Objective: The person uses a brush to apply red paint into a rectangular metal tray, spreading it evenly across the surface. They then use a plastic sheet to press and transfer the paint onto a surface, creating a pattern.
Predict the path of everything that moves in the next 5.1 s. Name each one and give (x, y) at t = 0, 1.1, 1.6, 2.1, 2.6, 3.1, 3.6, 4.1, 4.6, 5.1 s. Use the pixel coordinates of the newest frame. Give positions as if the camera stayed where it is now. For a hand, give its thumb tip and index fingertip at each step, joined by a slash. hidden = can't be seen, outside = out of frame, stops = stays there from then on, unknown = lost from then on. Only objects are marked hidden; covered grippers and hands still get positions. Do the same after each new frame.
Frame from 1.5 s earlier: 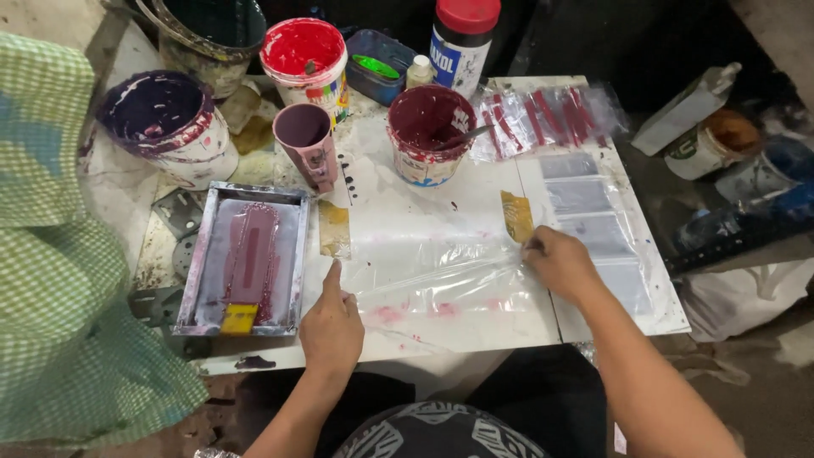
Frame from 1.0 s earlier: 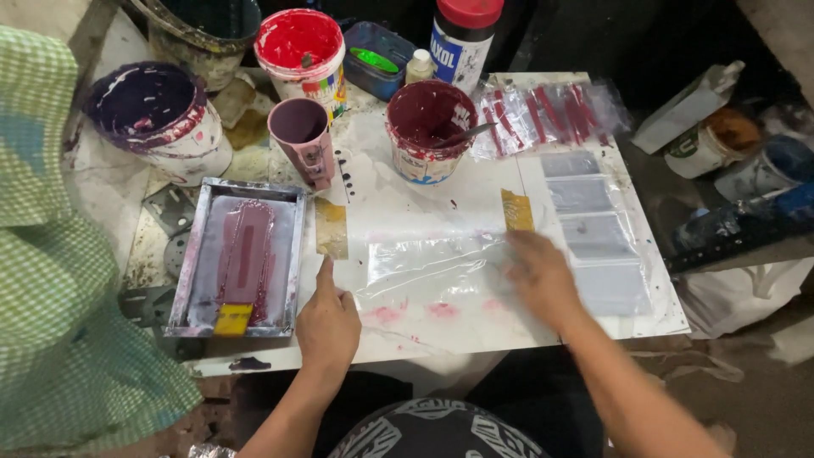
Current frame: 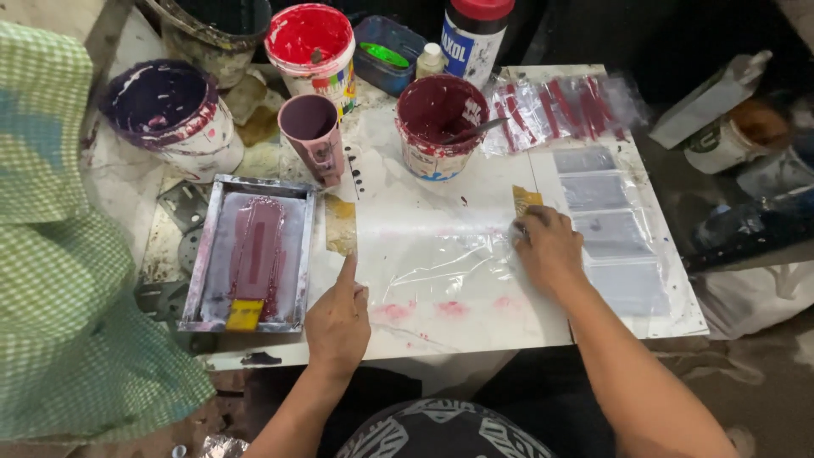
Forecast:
left hand: (359, 292)/(349, 258) (413, 301)/(368, 262) (425, 302)/(381, 261) (418, 303)/(381, 261) (415, 304)/(380, 261) (400, 292)/(379, 260) (402, 306)/(377, 273) stops
right hand: (519, 241)/(517, 226) (491, 281)/(512, 249) (491, 284)/(505, 254) (498, 276)/(520, 247) (498, 273)/(519, 245) (509, 269)/(526, 244) (511, 273)/(527, 248) (513, 273)/(529, 248) (494, 278)/(512, 248) (510, 271)/(528, 246)

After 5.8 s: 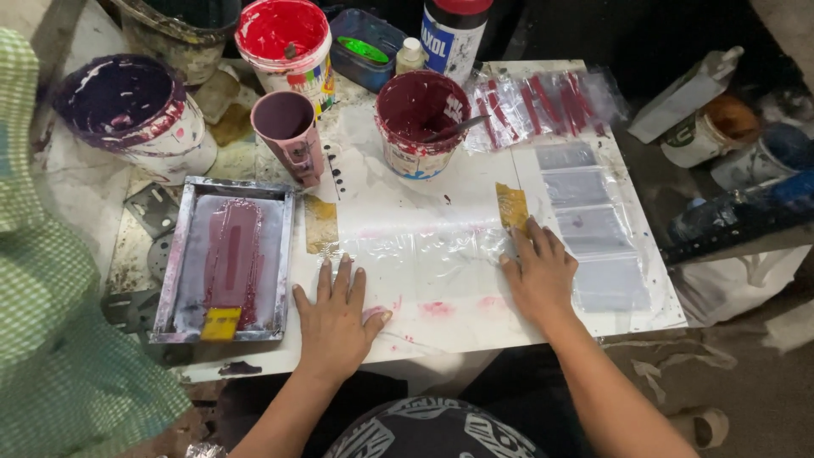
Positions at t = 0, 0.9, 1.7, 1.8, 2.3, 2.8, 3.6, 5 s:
right hand: (505, 257)/(515, 234) (515, 253)/(525, 232) (522, 256)/(522, 238) (527, 256)/(525, 237) (528, 258)/(526, 239) (517, 262)/(514, 255) (513, 265)/(513, 260) (509, 267)/(514, 255)

